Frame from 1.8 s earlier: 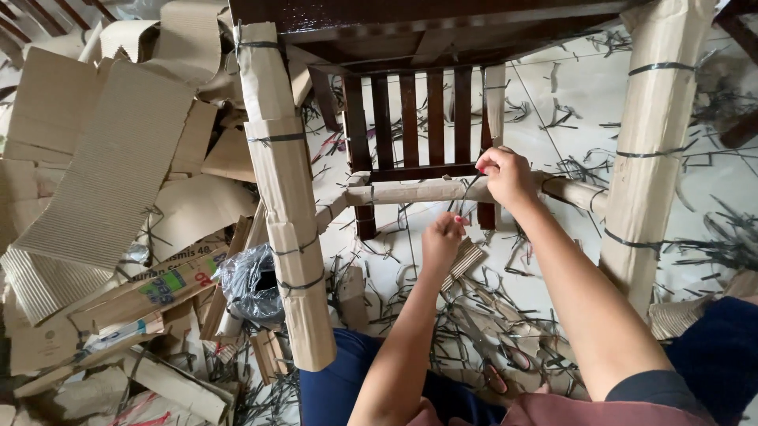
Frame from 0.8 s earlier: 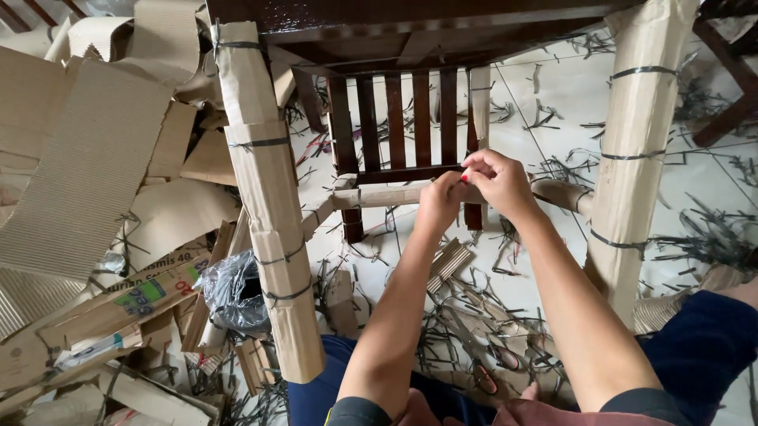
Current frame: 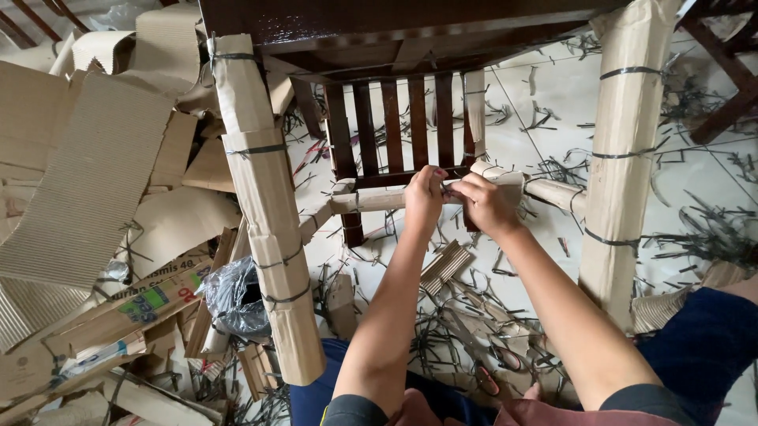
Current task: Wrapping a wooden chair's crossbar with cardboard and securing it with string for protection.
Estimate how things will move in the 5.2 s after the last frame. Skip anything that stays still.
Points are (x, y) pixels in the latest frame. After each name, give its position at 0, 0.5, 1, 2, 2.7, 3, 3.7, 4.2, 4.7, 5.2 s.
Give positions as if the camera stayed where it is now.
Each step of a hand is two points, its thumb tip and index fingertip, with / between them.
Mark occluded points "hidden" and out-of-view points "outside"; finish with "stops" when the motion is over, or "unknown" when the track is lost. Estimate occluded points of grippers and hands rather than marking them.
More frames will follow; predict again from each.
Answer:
black-handled scissors: (478, 351) (478, 351) (478, 351) (478, 351) (478, 351) (478, 351) (499, 337) (496, 335) (549, 341) (536, 322)
black plastic string: (447, 189) (442, 189) (446, 188) (447, 190) (445, 193) (472, 188) (472, 188) (472, 188) (472, 188) (461, 175)
left hand: (437, 175)/(446, 176) (446, 202)/(438, 170) (439, 191)/(443, 190) (438, 198)/(431, 184) (439, 215)/(433, 211) (452, 313)/(445, 301) (471, 390)/(469, 377) (462, 392)/(472, 380) (471, 320)/(471, 302) (474, 194)/(468, 168)
right hand: (454, 190)/(450, 189) (448, 189)/(457, 200) (458, 188)/(449, 191) (456, 189)/(456, 196) (465, 167)/(460, 169) (497, 268)/(496, 268) (498, 366)/(509, 348) (495, 357)/(509, 346) (556, 378)/(524, 376) (526, 354)/(492, 347)

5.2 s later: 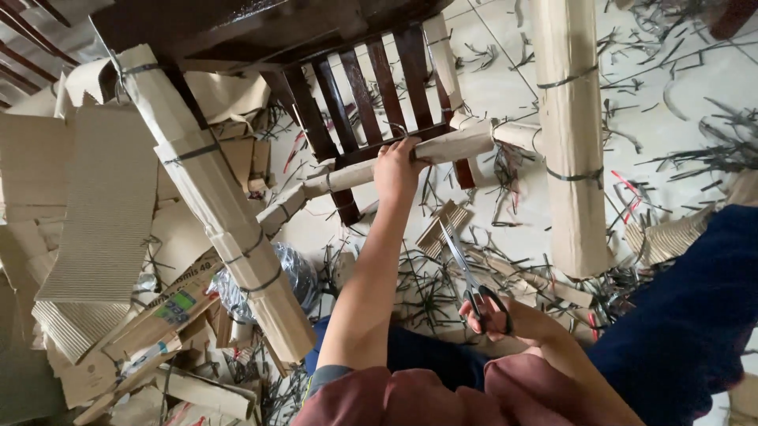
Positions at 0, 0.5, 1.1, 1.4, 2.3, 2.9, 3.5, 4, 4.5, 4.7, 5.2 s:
black-handled scissors: (473, 288) (430, 219) (429, 219) (501, 271) (506, 291) stops
black plastic string: (410, 149) (405, 161) (398, 165) (410, 155) stops
short black plastic string: hidden hidden hidden (425, 249) (443, 314) (444, 290) (368, 189) (371, 196) (439, 152) (452, 163) (460, 170)
left hand: (430, 166)/(419, 141) (396, 165)/(393, 158) (385, 174)/(386, 170) (418, 248)/(420, 246) (446, 339)/(448, 328) (444, 304)/(442, 283) (373, 206)/(374, 200) (374, 206)/(377, 201) (435, 171)/(437, 166) (454, 176)/(453, 172) (461, 175)/(461, 169)
right hand: (487, 318)/(465, 314) (463, 232)/(422, 248) (455, 223)/(440, 251) (510, 292)/(517, 290) (483, 300)/(492, 290) (443, 275)/(441, 276) (360, 161)/(357, 159) (352, 173)/(351, 168) (444, 131)/(442, 131) (437, 131)/(452, 142) (423, 135)/(445, 147)

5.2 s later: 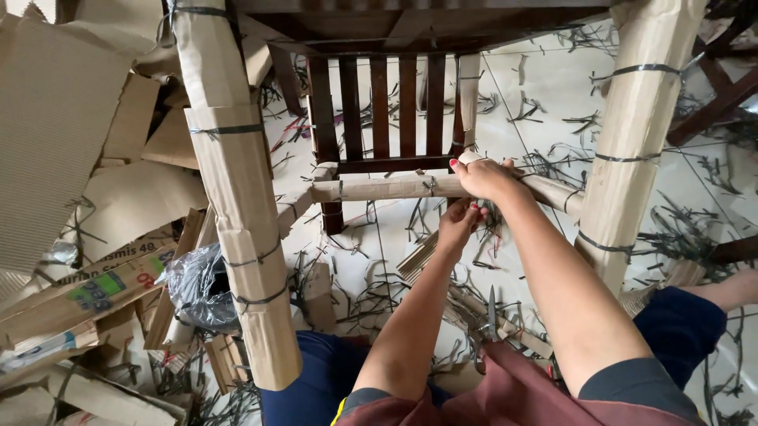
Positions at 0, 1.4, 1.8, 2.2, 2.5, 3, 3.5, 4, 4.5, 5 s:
short black plastic string: (476, 201) (496, 192) (491, 178) (502, 176) (501, 170) (493, 172) (493, 182) (486, 172) (480, 184) (489, 160)
left hand: (475, 205)/(471, 199) (491, 193)/(498, 191) (488, 178)/(492, 173) (506, 165)/(501, 165) (504, 163)/(501, 162) (499, 178)/(491, 165) (488, 191)/(486, 192) (466, 179)/(470, 185) (487, 204)/(490, 204) (478, 142)/(470, 154)
right hand: (455, 161)/(467, 176) (492, 203)/(494, 201) (492, 190)/(499, 175) (502, 184)/(504, 182) (502, 185)/(499, 179) (498, 191)/(495, 185) (498, 192)/(500, 191) (494, 181)/(494, 175) (485, 147)/(484, 147) (496, 178)/(495, 167)

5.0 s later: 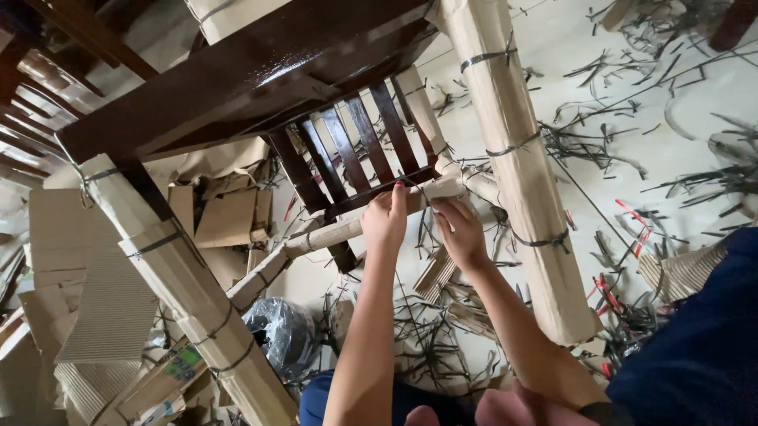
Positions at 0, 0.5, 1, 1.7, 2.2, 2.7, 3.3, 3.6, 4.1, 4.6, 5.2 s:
black-handled scissors: (525, 313) (525, 313) (525, 313) (525, 313) (525, 313) (525, 313) (525, 313) (525, 313) (525, 313) (525, 313) (530, 335)
left hand: (399, 187)/(408, 194) (417, 194)/(418, 191) (419, 199)/(418, 200) (418, 205)/(420, 201) (420, 209)/(418, 205) (417, 206)/(419, 201) (417, 203)/(419, 200) (418, 205)/(419, 201) (411, 229)/(413, 222) (434, 347)/(441, 340) (464, 388)/(468, 371)
right hand: (438, 211)/(430, 202) (433, 212)/(428, 213) (432, 193)/(427, 196) (422, 200)/(422, 199) (424, 200)/(424, 195) (424, 194)/(426, 191) (430, 203)/(426, 202) (428, 206)/(427, 202) (439, 211)/(442, 211) (497, 341)/(495, 340) (521, 369)/(540, 367)

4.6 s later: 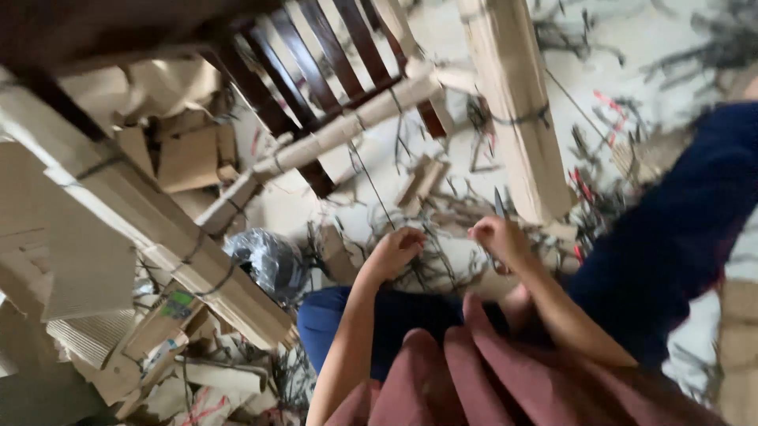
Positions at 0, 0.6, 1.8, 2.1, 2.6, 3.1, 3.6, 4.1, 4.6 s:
black-handled scissors: (501, 215) (507, 228) (459, 191) (437, 175) (441, 190) (487, 263) hidden hidden hidden
left hand: (417, 247)/(423, 240) (448, 280)/(451, 265) (398, 115)/(413, 124) (399, 134)/(405, 138) (400, 172)/(406, 174) (443, 293)/(440, 268) (460, 309)/(460, 296) (343, 351)/(348, 343) (361, 389)/(353, 373)
right hand: (476, 233)/(474, 233) (500, 257)/(517, 253) (451, 205)/(461, 211) (432, 194)/(441, 195) (455, 217)/(450, 209) (500, 278)/(506, 269) (483, 301)/(487, 302) (464, 297)/(476, 297) (383, 256)/(378, 251)

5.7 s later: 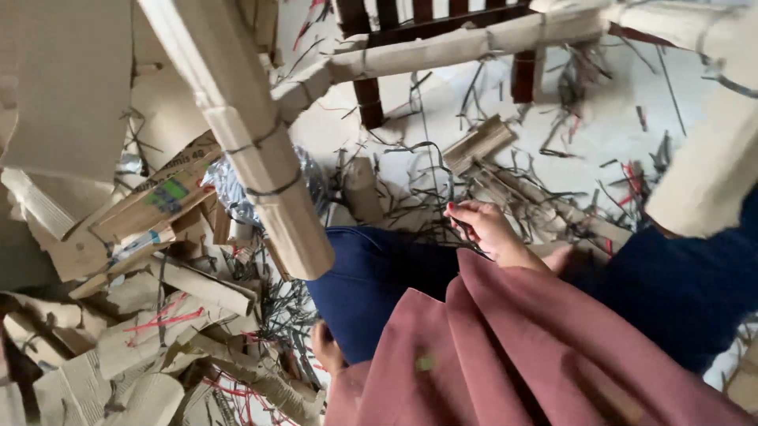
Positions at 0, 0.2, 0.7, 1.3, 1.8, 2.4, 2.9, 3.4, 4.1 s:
wide black plastic string: (450, 195) (486, 201) (494, 206) (515, 182) (525, 179) (521, 194) (546, 175) (629, 142) (526, 254)
left hand: (338, 326)/(332, 321) (312, 304)/(313, 296) (485, 209)/(496, 210) (514, 176)/(517, 181) (518, 187)/(523, 189) (510, 195)/(512, 193) (440, 192)/(443, 207) (473, 238)/(466, 239) (520, 269)/(524, 251)
right hand: (453, 208)/(449, 216) (486, 214)/(477, 225) (494, 222)/(495, 234) (514, 200)/(516, 208) (530, 183)/(523, 179) (525, 196)/(523, 194) (564, 174)/(559, 175) (619, 174)/(610, 165) (529, 257)/(526, 250)

